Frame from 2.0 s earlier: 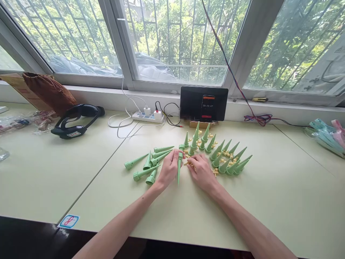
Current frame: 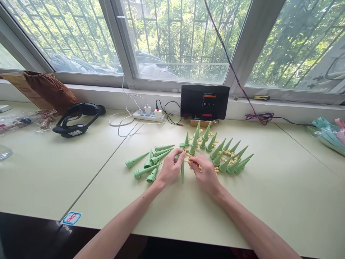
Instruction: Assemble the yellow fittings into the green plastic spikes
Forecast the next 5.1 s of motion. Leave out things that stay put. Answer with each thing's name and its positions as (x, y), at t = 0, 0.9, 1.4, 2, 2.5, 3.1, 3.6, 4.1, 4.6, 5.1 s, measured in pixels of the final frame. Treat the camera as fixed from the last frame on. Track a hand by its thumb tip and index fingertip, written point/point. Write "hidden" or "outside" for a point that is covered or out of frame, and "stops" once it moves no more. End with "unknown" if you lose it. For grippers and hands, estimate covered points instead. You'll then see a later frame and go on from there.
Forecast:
left hand: (187, 153)/(186, 157) (188, 155)/(188, 158) (189, 156)/(189, 158) (188, 154)/(188, 157) (188, 155)/(187, 157) (192, 159)/(192, 155) (191, 157)/(189, 156) (190, 156)/(187, 158) (191, 158)/(188, 159) (192, 158)/(189, 160)
right hand: (190, 162)/(188, 162) (191, 162)/(187, 163) (190, 161)/(189, 162) (189, 163)/(188, 159) (190, 163)/(188, 161) (193, 159)/(193, 161) (194, 159)/(192, 158) (192, 162)/(189, 160) (193, 160)/(195, 171) (193, 160)/(191, 166)

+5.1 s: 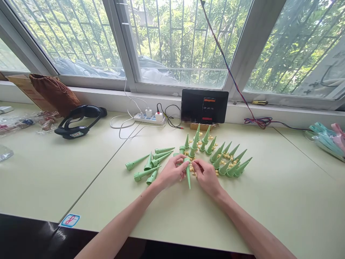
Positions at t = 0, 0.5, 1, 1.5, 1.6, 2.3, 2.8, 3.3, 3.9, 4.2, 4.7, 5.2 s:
right hand: (193, 163)/(191, 169) (195, 162)/(192, 166) (194, 162)/(194, 167) (194, 161)/(193, 164) (193, 162)/(192, 161) (195, 161)/(197, 171) (196, 160)/(196, 167) (193, 163)/(190, 161) (195, 162)/(197, 173) (195, 162)/(200, 174) (193, 164)/(191, 158) (194, 164)/(191, 160)

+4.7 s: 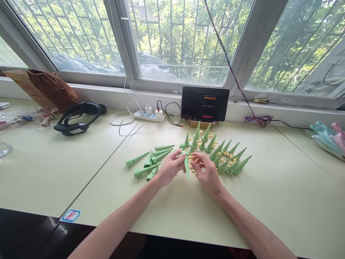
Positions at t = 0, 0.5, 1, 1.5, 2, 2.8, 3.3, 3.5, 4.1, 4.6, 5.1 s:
green plastic spike: (187, 164) (186, 164) (188, 167) (191, 172) (187, 166) (188, 169) (188, 168) (188, 167) (185, 164) (187, 166) (188, 170)
left hand: (187, 154)/(185, 157) (187, 155)/(186, 158) (189, 158)/(188, 160) (195, 164)/(194, 165) (188, 156)/(187, 160) (190, 159)/(189, 161) (191, 160)/(189, 161) (189, 157)/(188, 160) (186, 154)/(185, 158) (187, 156)/(186, 160) (190, 161)/(189, 163)
right hand: (192, 161)/(191, 156) (193, 161)/(191, 157) (193, 161)/(193, 164) (195, 159)/(202, 171) (193, 160)/(189, 159) (193, 162)/(192, 169) (191, 161)/(193, 170) (192, 161)/(190, 163) (193, 162)/(188, 158) (193, 163)/(190, 163) (192, 163)/(194, 169)

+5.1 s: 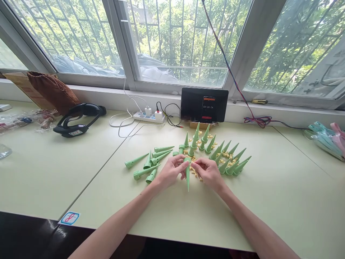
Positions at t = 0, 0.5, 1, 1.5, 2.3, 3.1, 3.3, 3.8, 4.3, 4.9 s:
right hand: (192, 164)/(194, 170) (192, 163)/(191, 164) (193, 163)/(190, 161) (194, 163)/(188, 159) (192, 164)/(188, 165) (193, 164)/(189, 163) (193, 164)/(189, 165) (192, 164)/(191, 169) (192, 163)/(196, 174) (191, 161)/(197, 172)

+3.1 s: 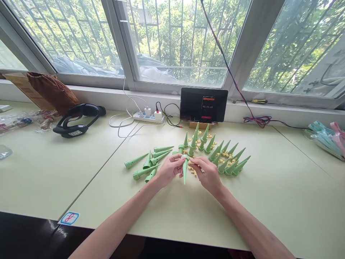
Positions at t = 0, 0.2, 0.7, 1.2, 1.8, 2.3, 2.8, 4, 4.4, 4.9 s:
right hand: (193, 163)/(188, 163) (192, 164)/(189, 164) (191, 164)/(190, 169) (191, 163)/(195, 174) (190, 161)/(196, 172) (189, 163)/(194, 172) (191, 164)/(194, 171) (190, 165)/(194, 174) (189, 164)/(194, 173) (188, 166)/(192, 170)

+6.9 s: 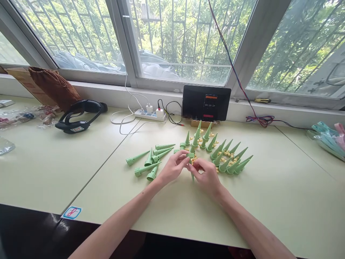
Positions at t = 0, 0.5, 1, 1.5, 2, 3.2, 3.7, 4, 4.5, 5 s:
green plastic spike: (192, 165) (185, 164) (184, 174) (184, 172) (184, 173) (183, 173) (183, 173) (183, 174) (179, 166) (179, 164)
yellow valve fitting: (192, 160) (185, 155) hidden hidden hidden hidden hidden hidden hidden hidden
left hand: (192, 158)/(192, 157) (186, 154)/(186, 156) (188, 164)/(184, 167) (186, 158)/(184, 161) (187, 158)/(186, 164) (186, 157)/(186, 163) (188, 162)/(187, 163) (189, 163)/(187, 165) (186, 156)/(186, 158) (182, 153)/(182, 156)
right hand: (190, 165)/(196, 172) (203, 154)/(201, 159) (201, 155)/(199, 159) (199, 156)/(197, 159) (196, 160)/(190, 162) (196, 159)/(194, 161) (200, 155)/(198, 155) (199, 156)/(198, 155) (198, 157)/(198, 156) (194, 159)/(192, 160)

